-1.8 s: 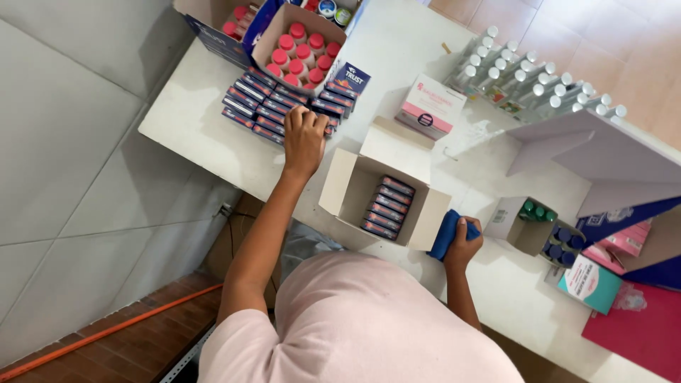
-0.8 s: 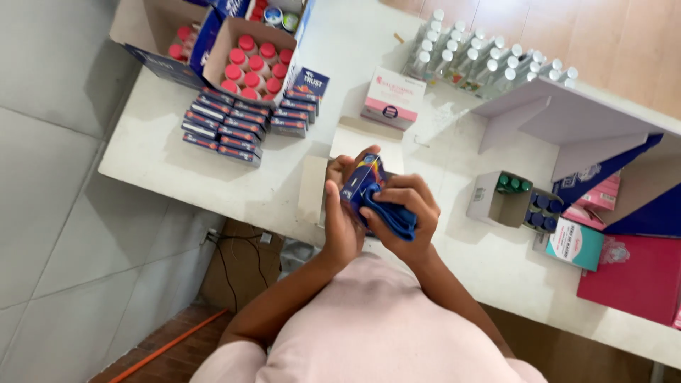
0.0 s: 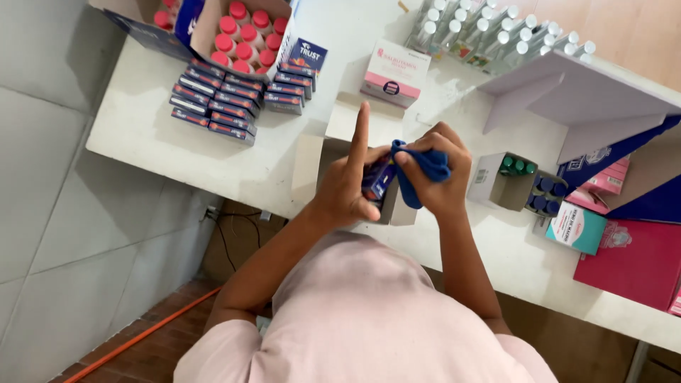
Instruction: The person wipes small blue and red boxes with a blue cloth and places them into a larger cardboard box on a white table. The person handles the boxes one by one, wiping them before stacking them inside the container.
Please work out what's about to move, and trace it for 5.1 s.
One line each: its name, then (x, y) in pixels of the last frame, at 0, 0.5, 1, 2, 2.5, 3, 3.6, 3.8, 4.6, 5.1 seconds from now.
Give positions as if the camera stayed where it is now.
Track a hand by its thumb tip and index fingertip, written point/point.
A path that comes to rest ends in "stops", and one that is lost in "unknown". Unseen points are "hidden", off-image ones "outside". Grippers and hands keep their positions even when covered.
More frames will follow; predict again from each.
blue cloth: (421, 168) (425, 180) (420, 186) (448, 168) (425, 195) (445, 178) (425, 181) (416, 186) (437, 188) (433, 189)
small blue and red Trust box: (379, 178) (376, 159) (380, 151) (391, 163) (371, 164) (394, 165) (347, 159) (345, 145) (342, 140) (345, 145)
left hand: (370, 225)/(356, 113) (390, 141)/(384, 136) (364, 123)/(374, 136) (392, 167)/(382, 138) (366, 161)/(373, 142) (389, 169)/(357, 153) (349, 157)/(348, 155) (352, 159)/(348, 158) (361, 169)/(355, 156) (293, 128)/(293, 100)
right hand: (390, 165)/(407, 163) (410, 172)/(421, 165) (411, 170)/(423, 165) (453, 154)/(457, 156) (396, 186)/(413, 177) (418, 167)/(443, 157) (401, 175)/(416, 163) (393, 182)/(408, 169) (417, 180)/(431, 170) (426, 174)/(438, 165)

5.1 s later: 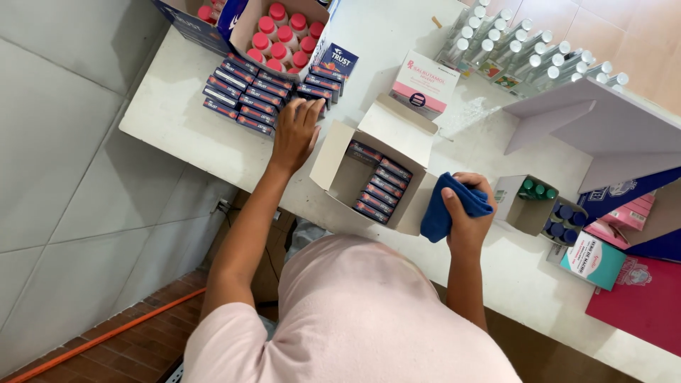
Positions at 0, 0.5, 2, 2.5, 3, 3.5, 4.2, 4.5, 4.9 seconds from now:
blue cloth: (451, 205) (466, 201) (385, 222) (424, 216) (449, 216) (442, 224) (454, 202) (391, 190) (347, 167)
small blue and red Trust box: (309, 103) (290, 127) (386, 188) (400, 199) (391, 198) (392, 177) (405, 186) (366, 148) (321, 97)
left hand: (318, 129)/(322, 102) (300, 142)/(281, 130) (393, 207)/(379, 160) (410, 211)/(407, 154) (407, 209)/(403, 191) (393, 166)/(395, 152) (410, 201)/(405, 177) (341, 139)/(390, 125) (298, 98)/(351, 75)
right hand: (446, 190)/(459, 182) (467, 185)/(478, 178) (367, 218)/(380, 210) (392, 207)/(410, 199) (416, 205)/(433, 197) (415, 210)/(434, 205) (431, 181)/(449, 183) (377, 167)/(390, 167) (335, 138)/(348, 148)

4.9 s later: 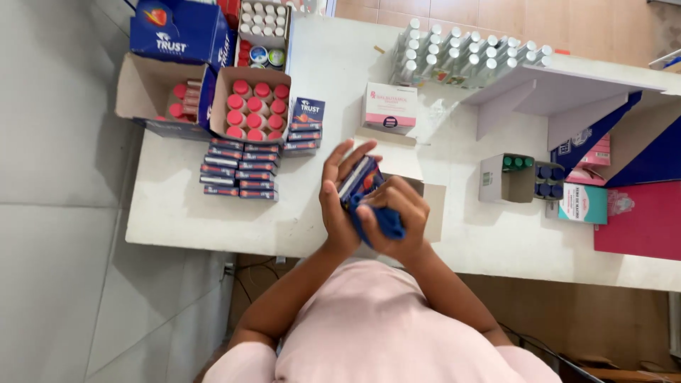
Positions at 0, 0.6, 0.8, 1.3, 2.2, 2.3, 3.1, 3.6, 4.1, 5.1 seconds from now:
blue cloth: (381, 220) (383, 189) (384, 191) (397, 194) (419, 196) (439, 180) (419, 177) (439, 182) (450, 179) (423, 194)
small blue and red Trust box: (360, 183) (356, 173) (346, 169) (360, 171) (370, 189) (384, 202) (370, 207) (383, 176) (391, 185) (388, 186)
left hand: (322, 181)/(350, 141) (323, 165)/(362, 133) (308, 153)/(343, 138) (328, 161)/(359, 139) (364, 158)/(381, 168) (393, 186)/(395, 190) (381, 189)/(376, 195) (390, 183)/(382, 176) (398, 190)/(395, 179) (375, 200)/(380, 178)
right hand: (362, 200)/(375, 203) (362, 166)/(375, 175) (362, 172)/(375, 178) (383, 172)/(398, 177) (405, 174)/(416, 179) (423, 164)/(435, 169) (394, 163)/(412, 166) (422, 165)/(435, 169) (439, 163)/(451, 167) (404, 192)/(408, 176)

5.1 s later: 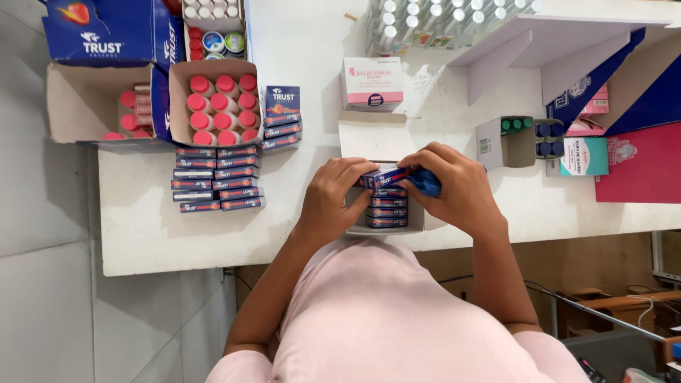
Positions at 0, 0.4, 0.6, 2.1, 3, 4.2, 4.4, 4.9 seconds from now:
blue cloth: (424, 182) (405, 190) (398, 190) (392, 194) (409, 200) (378, 184) (350, 212) (362, 188)
small blue and red Trust box: (383, 178) (361, 179) (362, 180) (356, 171) (352, 167) stops
small blue and red Trust box: (281, 143) (281, 143) (281, 143) (281, 143) (277, 148) (334, 194) (331, 178) (321, 181)
open white cardboard box: (379, 195) (379, 195) (376, 195) (379, 186) (372, 176) (366, 184) stops
left hand: (370, 192)/(373, 168) (316, 168)/(314, 151) (326, 182)/(325, 166) (327, 186)/(322, 172) (289, 164)/(291, 144) (301, 200)/(331, 159) (293, 192)/(321, 149) (292, 197)/(305, 136)
right hand: (401, 182)/(404, 164) (390, 193)/(392, 179) (390, 196)/(388, 177) (355, 206)/(359, 204) (374, 192)/(375, 166) (352, 180)/(370, 173) (327, 214)/(344, 205) (340, 174)/(358, 174)

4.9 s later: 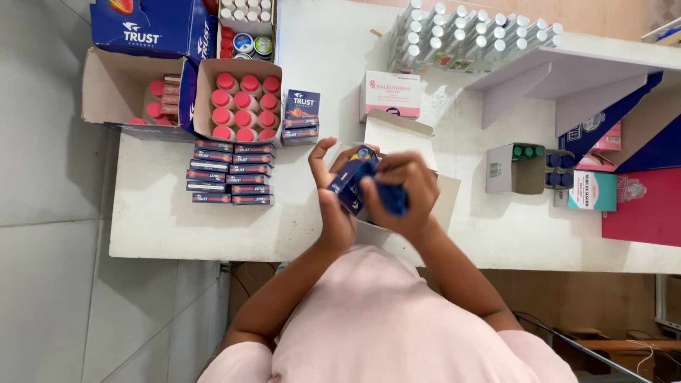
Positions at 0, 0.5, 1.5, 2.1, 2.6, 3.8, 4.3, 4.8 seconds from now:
blue cloth: (385, 193) (414, 190) (403, 211) (412, 217) (408, 210) (433, 194) (431, 189) (422, 194)
small blue and red Trust box: (353, 179) (359, 186) (393, 245) (363, 214) (378, 223) (376, 163) (372, 169) (372, 162)
left hand: (321, 192)/(335, 139) (373, 169)/(370, 169) (412, 256)/(399, 227) (379, 227)/(370, 214) (392, 230)/(388, 211) (376, 162)/(369, 145) (377, 163)/(362, 163) (371, 157)/(367, 143)
right hand: (365, 177)/(383, 178) (397, 173)/(415, 172) (382, 205)/(397, 203) (389, 221)/(405, 216) (387, 210)/(403, 207) (421, 175)/(436, 179) (423, 169)/(435, 174) (408, 176)/(425, 183)

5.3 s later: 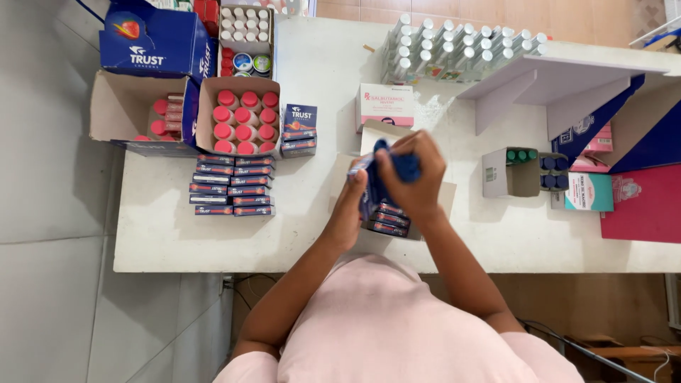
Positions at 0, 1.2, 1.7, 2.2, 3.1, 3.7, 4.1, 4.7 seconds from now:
blue cloth: (396, 168) (453, 197) (437, 205) (436, 206) (436, 205) (395, 205) (409, 205) (421, 208)
small blue and red Trust box: (299, 147) (299, 147) (299, 147) (299, 147) (298, 142) (375, 166) (375, 175) (361, 186)
open white cardboard box: (392, 199) (392, 193) (394, 193) (393, 194) (383, 193) (397, 184) stops
left hand: (356, 170)/(376, 156) (368, 210)/(372, 205) (377, 191)/(379, 182) (377, 222)/(415, 199) (306, 148)/(306, 132) (366, 187)/(356, 186) (367, 192)/(360, 195) (353, 188)/(339, 167)
right hand: (379, 152)/(398, 156) (443, 177)/(454, 181) (422, 190)/(434, 190) (422, 189)/(432, 189) (424, 188)/(432, 190) (375, 195)/(393, 186) (376, 211)/(396, 202) (401, 201)/(413, 195)

